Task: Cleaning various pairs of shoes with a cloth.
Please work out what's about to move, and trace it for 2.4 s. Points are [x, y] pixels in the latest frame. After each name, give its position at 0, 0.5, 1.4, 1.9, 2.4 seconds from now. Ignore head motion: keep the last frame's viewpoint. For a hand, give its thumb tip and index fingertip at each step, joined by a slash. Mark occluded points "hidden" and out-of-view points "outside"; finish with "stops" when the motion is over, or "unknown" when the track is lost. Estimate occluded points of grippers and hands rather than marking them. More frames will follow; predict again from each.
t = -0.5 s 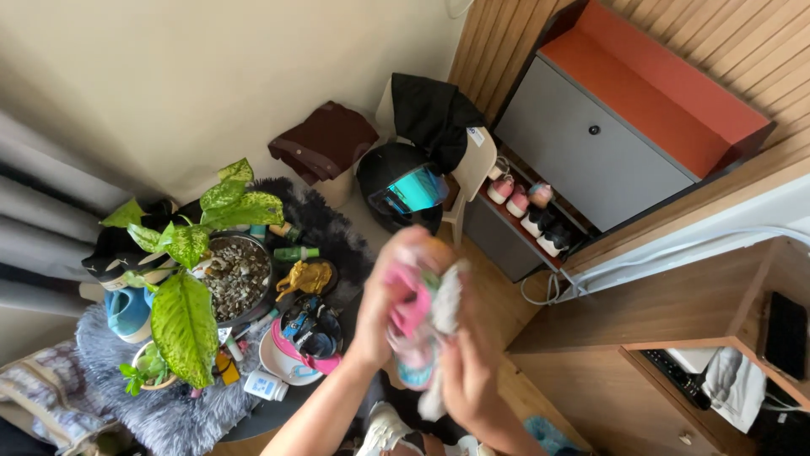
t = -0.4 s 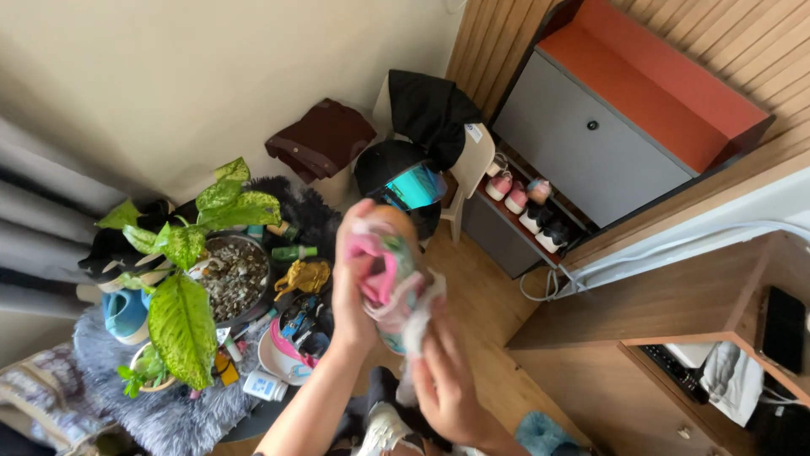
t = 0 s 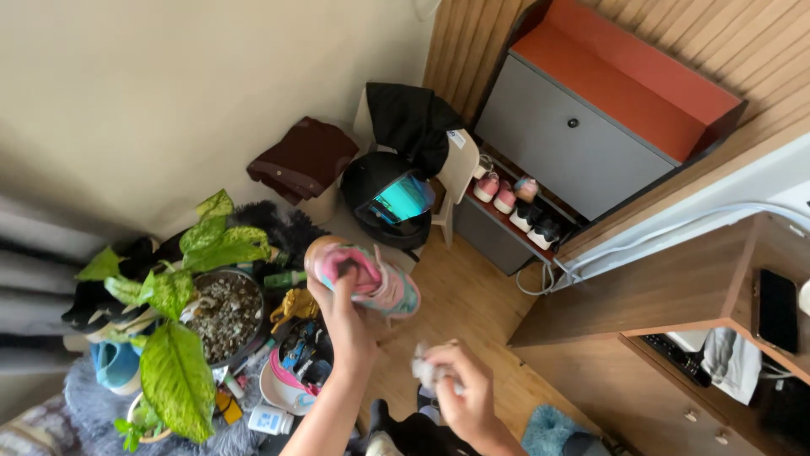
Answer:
small pink and blue sneaker: [363, 277] [494, 207] [509, 184] [505, 183] [509, 164]
light gray cleaning cloth: [430, 370] [494, 290] [515, 237] [505, 240] [494, 230]
left hand: [351, 277]/[326, 253] [471, 251]/[449, 221] [506, 213]/[491, 205] [500, 206]/[490, 200] [491, 220]/[487, 217]
right hand: [435, 377]/[425, 363] [470, 282]/[506, 243] [503, 208]/[511, 198] [496, 212]/[513, 197] [511, 203]/[504, 209]

